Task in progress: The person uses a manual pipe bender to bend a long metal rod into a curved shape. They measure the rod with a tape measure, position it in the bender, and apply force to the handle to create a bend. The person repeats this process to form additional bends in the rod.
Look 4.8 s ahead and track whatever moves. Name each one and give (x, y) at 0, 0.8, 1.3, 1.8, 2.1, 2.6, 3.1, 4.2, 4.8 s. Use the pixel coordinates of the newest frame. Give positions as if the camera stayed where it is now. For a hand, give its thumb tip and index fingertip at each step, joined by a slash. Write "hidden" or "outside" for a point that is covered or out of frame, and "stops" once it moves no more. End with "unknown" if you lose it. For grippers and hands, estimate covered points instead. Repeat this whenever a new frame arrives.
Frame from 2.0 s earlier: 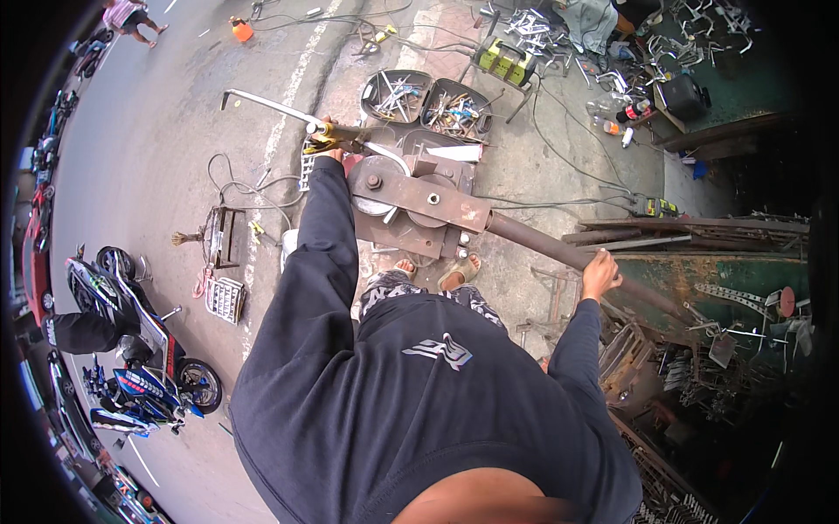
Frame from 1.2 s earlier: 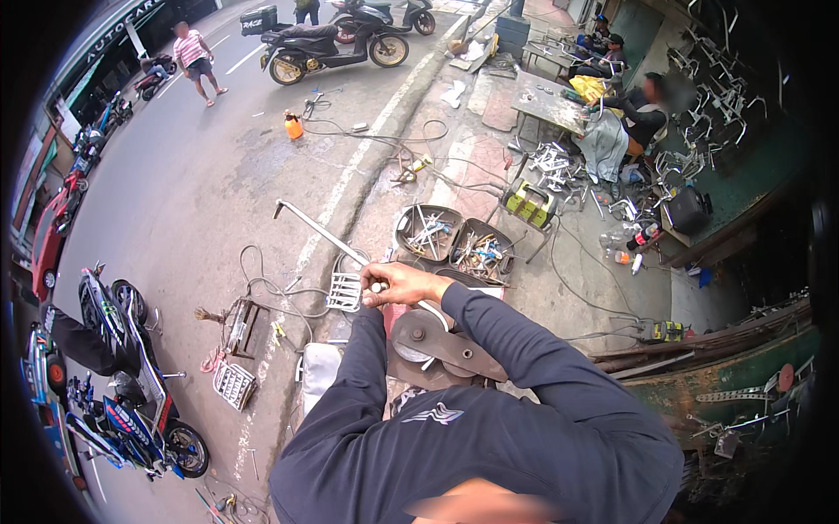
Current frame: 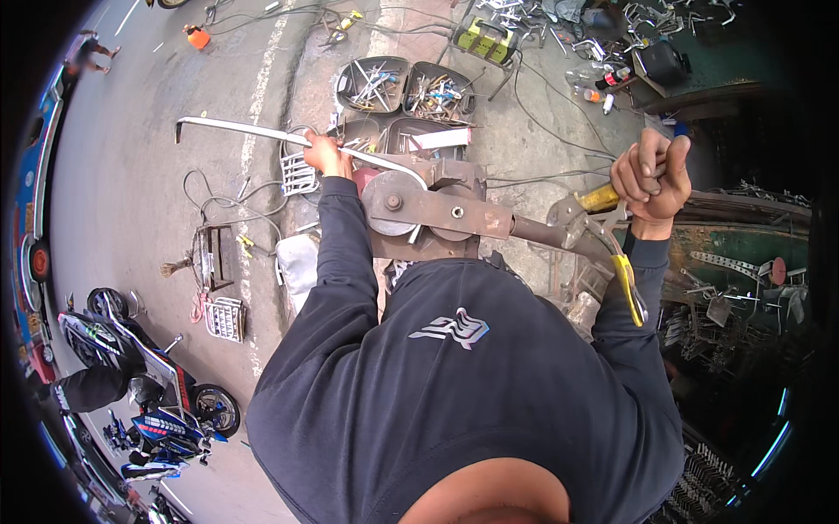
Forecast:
bent silver metal rod: (299, 139) (300, 165) (264, 73) (228, 56) (195, 107) (216, 294) (314, 339) (290, 229) (290, 207)
yellow-handled locking pliers: (596, 236) (522, 293) (513, 278) (514, 273) (516, 276) (537, 346) (415, 343) (394, 271) (512, 249)
rusty pipe bender lever handle: (544, 233) (544, 254) (544, 242) (547, 235) (551, 227) (564, 262) (558, 246) (558, 246) (556, 226)
left hand: (305, 130)/(315, 138) (293, 156)/(309, 156) (225, 97)/(238, 87) (200, 61)/(213, 52) (179, 100)/(196, 86) (172, 310)/(210, 303) (229, 353)/(251, 352) (200, 225)/(211, 235) (184, 244)/(192, 258)
right hand: (684, 143)/(646, 178) (565, 252)/(551, 258) (568, 240)/(553, 247) (567, 234)/(552, 246) (563, 230)/(548, 242) (568, 295)/(535, 291) (411, 293)/(409, 296) (412, 214)/(407, 225) (562, 203)/(548, 221)

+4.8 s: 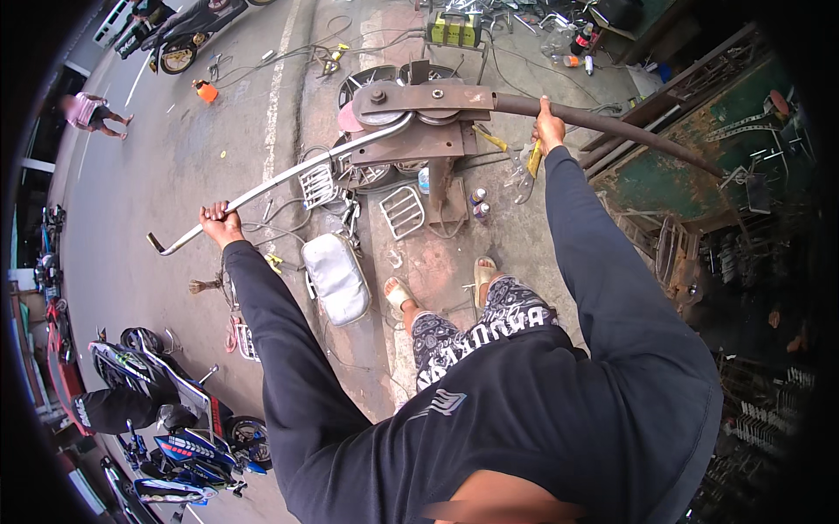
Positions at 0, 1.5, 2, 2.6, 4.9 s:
bent silver metal rod: (299, 168) (319, 283) (240, 170) (228, 142) (326, 322)
yellow-handled locking pliers: (518, 157) (493, 261) (382, 177) (411, 172) (560, 195)
left hand: (201, 207)/(207, 217) (225, 270)/(236, 280) (148, 238)/(156, 239) (152, 200)/(152, 204) (279, 387)/(278, 388)
right hand: (544, 95)/(540, 117) (461, 186)/(466, 185) (349, 127)/(370, 84) (366, 106)/(375, 125) (555, 199)/(560, 193)

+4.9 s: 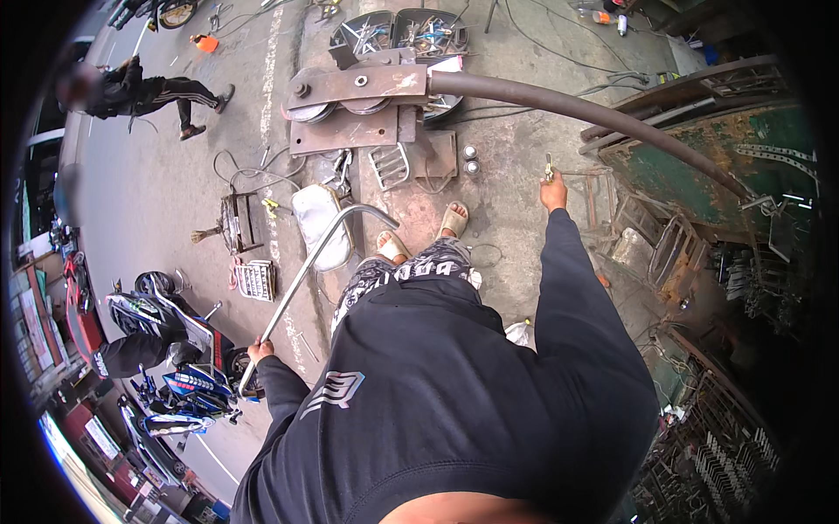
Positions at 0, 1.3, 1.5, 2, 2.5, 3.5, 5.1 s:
bent silver metal rod: (299, 278) (240, 260) (256, 259) (260, 231) (263, 209) (284, 177) (283, 188)
yellow-handled locking pliers: (549, 170) (511, 181) stops
left hand: (255, 337)/(255, 337) (148, 318)/(161, 316) (173, 343)/(187, 342) (198, 368)/(214, 363) (177, 248)/(187, 247) (197, 232)/(211, 226) (228, 265)/(235, 263)
right hand: (537, 177)/(545, 170) (346, 167)/(353, 141) (332, 147)/(323, 137) (305, 85)/(309, 67) (352, 136)/(351, 137) (320, 140)/(326, 150) (333, 124)/(328, 141)

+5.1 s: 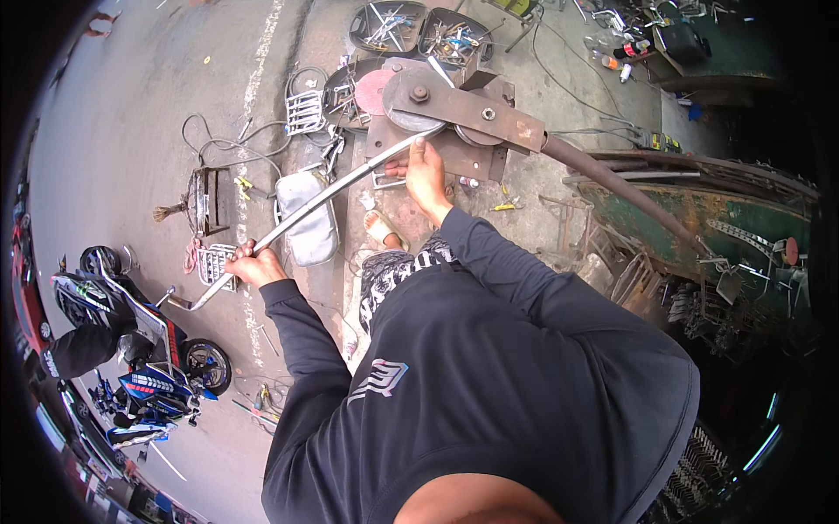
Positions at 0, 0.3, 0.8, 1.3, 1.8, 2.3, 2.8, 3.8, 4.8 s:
bent silver metal rod: (334, 190) (330, 188) (343, 191) (341, 196) (372, 205) (406, 203) (422, 207) (436, 204) (433, 196)
rusty pipe bender lever handle: (583, 164) (583, 164) (583, 164) (583, 164) (553, 203) (557, 209) (572, 173) (570, 160) (567, 160)
left hand: (236, 269)/(247, 268) (229, 266)/(240, 267) (243, 276)/(242, 291) (277, 263)/(274, 261) (310, 282)/(304, 279) (377, 303)/(362, 303) (416, 300)/(406, 299) (444, 266)/(431, 267) (442, 268)/(430, 269)
right hand: (421, 137)/(404, 151) (419, 138)/(402, 154) (416, 139)/(397, 146) (623, 181)/(593, 168) (607, 232)/(594, 228) (607, 233)/(592, 230) (620, 183)/(606, 183) (620, 169)/(606, 171) (621, 171)/(605, 172)

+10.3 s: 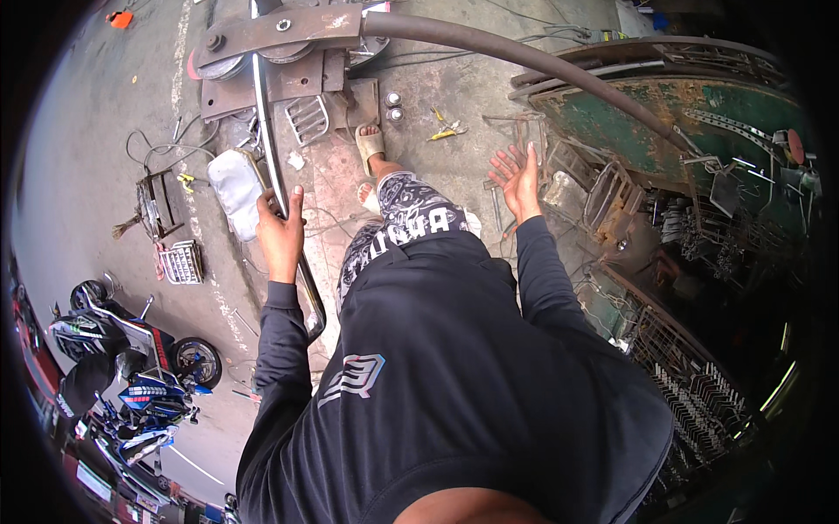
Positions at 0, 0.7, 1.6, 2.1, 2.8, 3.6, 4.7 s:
bent silver metal rod: (271, 157) (276, 172) (276, 172) (276, 172) (276, 172) (263, 119) (317, 123)
yellow-handled locking pliers: (446, 128) (446, 128) (446, 128) (448, 164) (491, 239) outside outside
left hand: (297, 191)/(274, 195) (421, 224)/(413, 222) (439, 178)/(437, 176) (445, 175)/(436, 167) (469, 248)/(457, 243) (257, 150)/(235, 159) (316, 198)/(311, 217)
right hand: (531, 147)/(509, 148) (456, 246)/(462, 243) (449, 251)/(448, 248) (462, 258)/(462, 250) (491, 247)/(487, 201) outside outside/(190, 1)

